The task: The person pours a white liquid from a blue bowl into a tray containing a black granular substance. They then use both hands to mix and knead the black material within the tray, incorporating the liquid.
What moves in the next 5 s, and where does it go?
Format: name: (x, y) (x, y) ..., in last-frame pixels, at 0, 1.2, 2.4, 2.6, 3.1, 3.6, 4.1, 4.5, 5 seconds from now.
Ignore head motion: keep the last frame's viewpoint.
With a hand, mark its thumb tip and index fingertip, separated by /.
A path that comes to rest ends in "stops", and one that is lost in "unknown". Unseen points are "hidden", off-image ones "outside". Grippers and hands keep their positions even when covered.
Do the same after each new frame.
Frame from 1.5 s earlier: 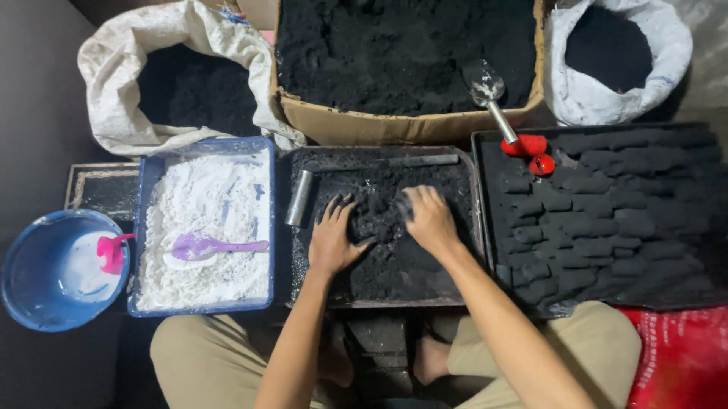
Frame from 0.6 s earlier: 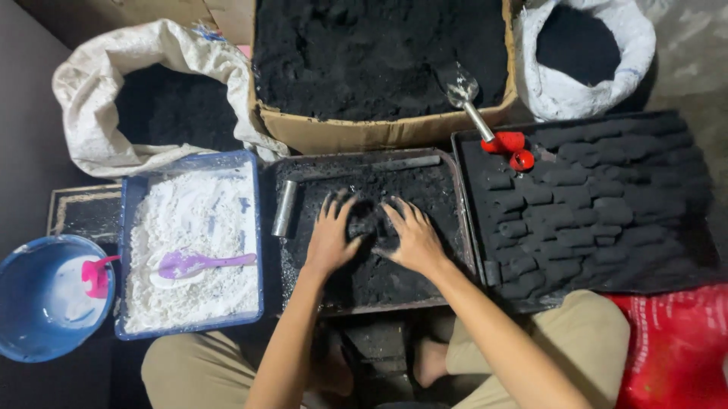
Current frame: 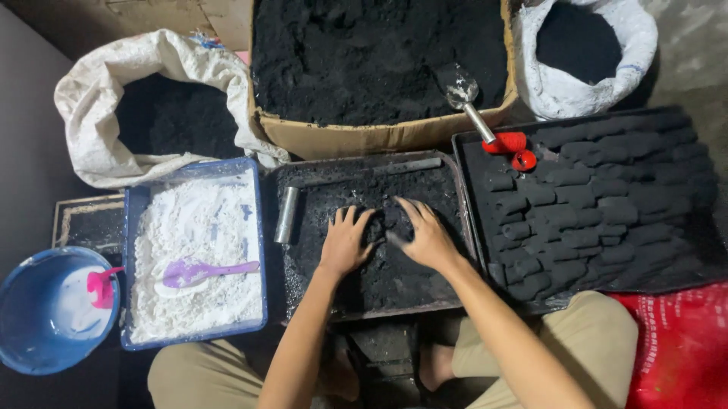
black granular mixture: (379, 231) (379, 225) (382, 233) (385, 228) (380, 227) (384, 227) (381, 216) (369, 209) (363, 208)
left hand: (371, 247)/(373, 210) (380, 231)/(364, 198) (381, 239)/(373, 218) (377, 233)/(372, 214) (380, 235)/(372, 219) (364, 238)/(360, 211) (373, 235)/(353, 197) (360, 209)/(342, 186) (357, 202)/(349, 182)
right hand: (391, 237)/(396, 199) (382, 234)/(393, 188) (390, 225)/(385, 205) (397, 229)/(390, 208) (387, 250)/(386, 205) (401, 275)/(431, 210) (388, 219)/(417, 175) (374, 199)/(377, 180) (364, 197)/(354, 186)

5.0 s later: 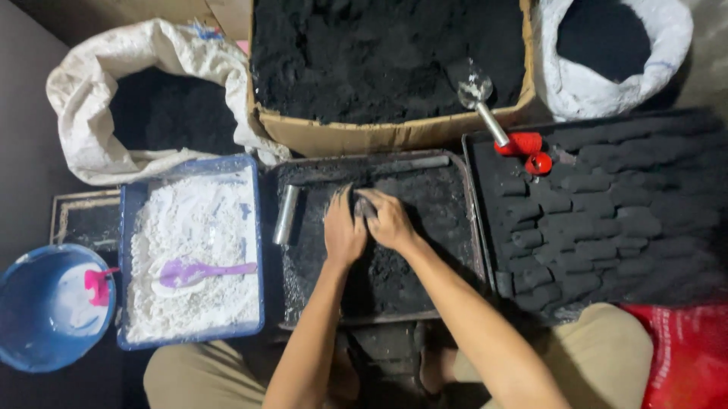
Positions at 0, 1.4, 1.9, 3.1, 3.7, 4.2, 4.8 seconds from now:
black granular mixture: (364, 214) (377, 241) stops
left hand: (358, 208)/(350, 186) (368, 255)/(372, 217) (371, 235)/(362, 231) (358, 247)/(350, 227) (370, 253)/(364, 217) (355, 240)/(356, 238) (359, 240)/(351, 242)
right hand: (365, 203)/(355, 191) (380, 269)/(386, 230) (386, 248)/(386, 225) (385, 237)/(391, 225) stops

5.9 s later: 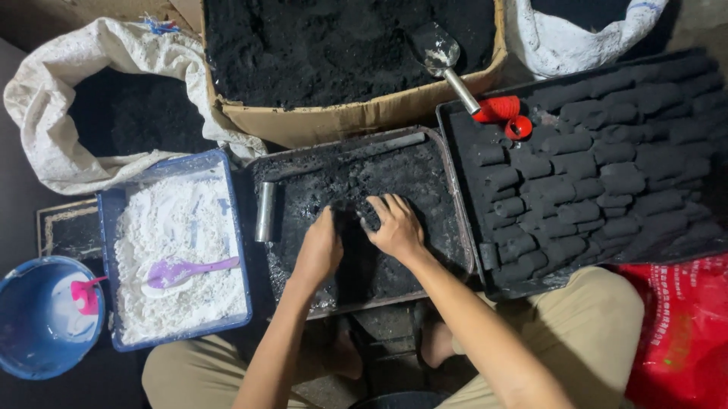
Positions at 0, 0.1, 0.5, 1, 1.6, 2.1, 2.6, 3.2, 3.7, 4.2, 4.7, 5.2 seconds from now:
left hand: (338, 237)/(340, 213) (331, 228)/(329, 218) (349, 230)/(336, 200) (360, 239)/(331, 189) (338, 246)/(312, 213) (335, 242)/(311, 212) stops
right hand: (365, 222)/(368, 200) (366, 223)/(368, 199) (366, 218)/(370, 200) (362, 220)/(369, 199) (371, 203)/(372, 189) (375, 208)/(374, 202) (381, 194)/(385, 194) (378, 204)/(386, 210) (373, 218)/(385, 196) (381, 209)/(380, 206) (360, 232)/(375, 230) (374, 211)/(375, 208)

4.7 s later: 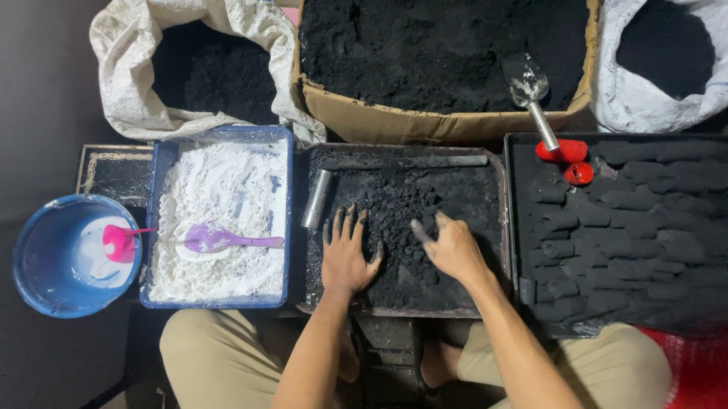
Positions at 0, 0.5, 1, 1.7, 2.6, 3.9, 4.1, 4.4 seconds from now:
right hand: (417, 243)/(429, 243) (432, 225)/(432, 221) (434, 217)/(435, 205) (386, 236)/(389, 205) (399, 242)/(397, 209) (395, 256)/(404, 223) (401, 248)/(405, 226) (429, 236)/(433, 213)

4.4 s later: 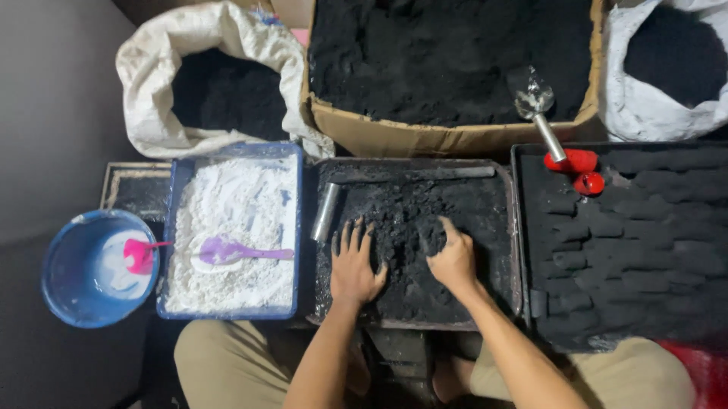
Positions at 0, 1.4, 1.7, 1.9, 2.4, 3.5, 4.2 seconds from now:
right hand: (436, 247)/(439, 224) (441, 225)/(438, 223) (441, 229)/(440, 204) (447, 236)/(450, 218) (447, 233)/(444, 199) (421, 242)/(429, 213) (426, 255)/(417, 235)

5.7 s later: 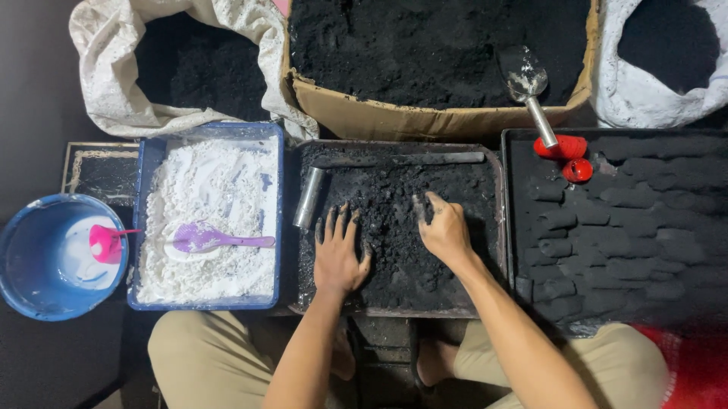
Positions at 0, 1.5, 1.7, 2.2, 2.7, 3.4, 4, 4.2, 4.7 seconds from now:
black granular mixture: (397, 219) (397, 218) (396, 219) (399, 219) (397, 219) (397, 219) (408, 224) (411, 223) (387, 221)
left hand: (368, 246)/(357, 210) (369, 245)/(358, 210) (369, 246)/(357, 211) (369, 247)/(357, 210) (370, 245)/(358, 211) (371, 249)/(358, 212) (407, 255)/(400, 194) (401, 229)/(400, 201) (389, 256)/(374, 196)
right hand: (422, 215)/(422, 202) (431, 225)/(433, 201) (428, 219)/(431, 195) (416, 250)/(453, 197) (416, 243)/(403, 216) (425, 236)/(415, 208) (428, 237)/(421, 207) (431, 226)/(433, 210) (392, 265)/(395, 198)

